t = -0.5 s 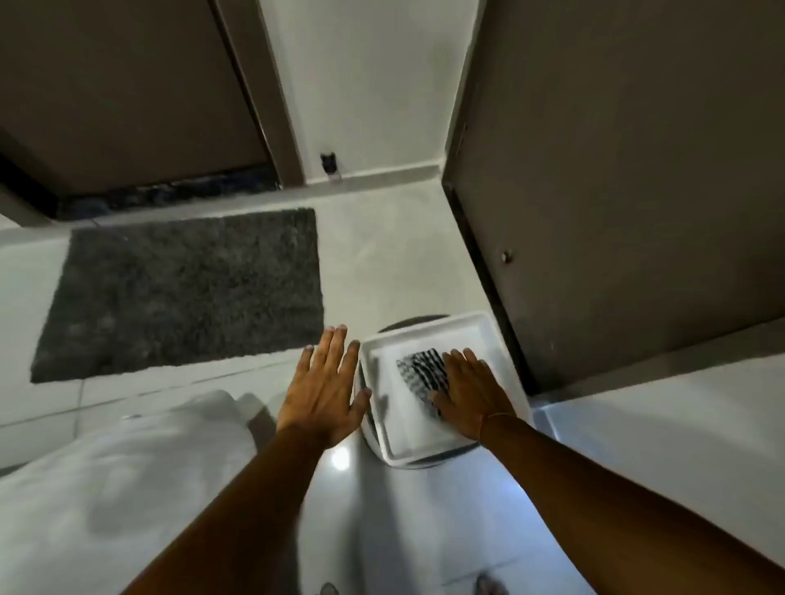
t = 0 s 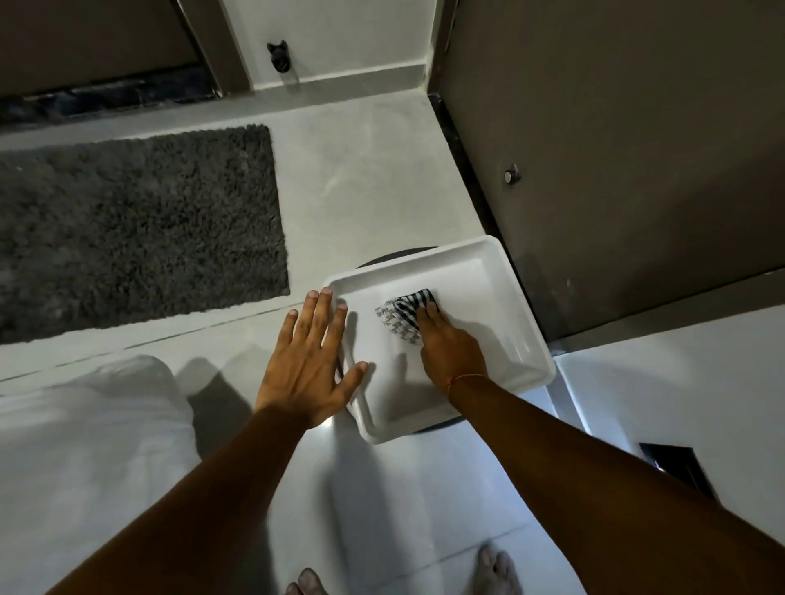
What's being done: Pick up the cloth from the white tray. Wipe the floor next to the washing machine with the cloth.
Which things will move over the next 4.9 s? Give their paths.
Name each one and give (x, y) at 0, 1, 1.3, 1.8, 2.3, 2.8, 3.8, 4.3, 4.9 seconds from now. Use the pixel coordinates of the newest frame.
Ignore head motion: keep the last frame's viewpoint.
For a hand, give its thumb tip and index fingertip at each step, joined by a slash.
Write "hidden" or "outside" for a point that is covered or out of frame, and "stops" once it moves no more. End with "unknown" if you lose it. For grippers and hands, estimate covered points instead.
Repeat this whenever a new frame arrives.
black and white checked cloth: (408, 315) (594, 492) (571, 484) (554, 432) (551, 422) (557, 441) (573, 480) (559, 444) (580, 499)
left hand: (366, 359)/(339, 300) (525, 495)/(518, 441) (499, 477)/(495, 434) (493, 465)/(482, 418) (494, 465)/(482, 418) (497, 468)/(484, 419) (499, 470)/(485, 419) (503, 479)/(486, 422) (504, 486)/(486, 426)
right hand: (430, 341)/(424, 306) (586, 524)/(606, 497) (558, 500)/(587, 488) (553, 458)/(555, 433) (552, 447)/(554, 421) (564, 470)/(565, 440) (572, 511)/(582, 482) (561, 473)/(560, 447) (579, 535)/(581, 503)

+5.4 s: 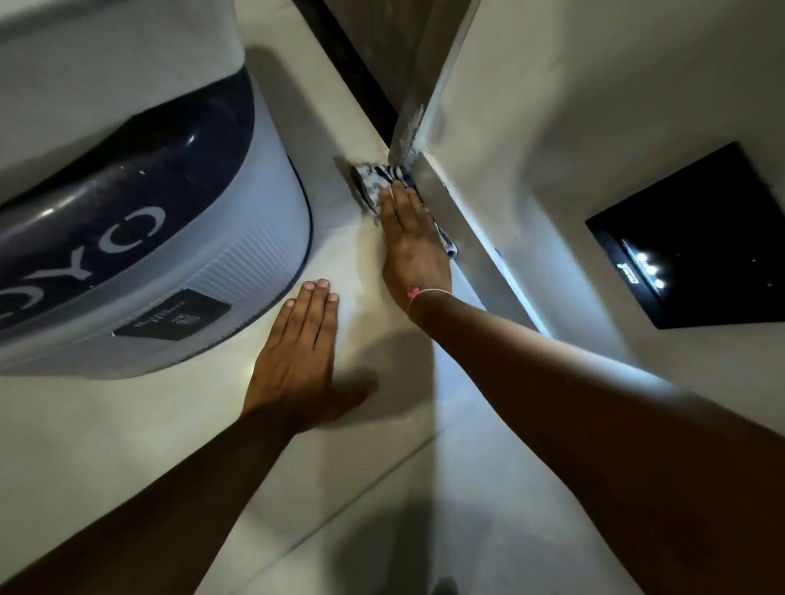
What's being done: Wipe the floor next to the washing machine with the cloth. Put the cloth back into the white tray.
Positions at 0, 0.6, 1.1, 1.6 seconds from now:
black and white checked cloth: (391, 195) (504, 367) hidden outside
left hand: (377, 382)/(331, 295) (405, 479)/(374, 354) unknown
right hand: (410, 244)/(390, 190) (552, 437)/(518, 367) unknown

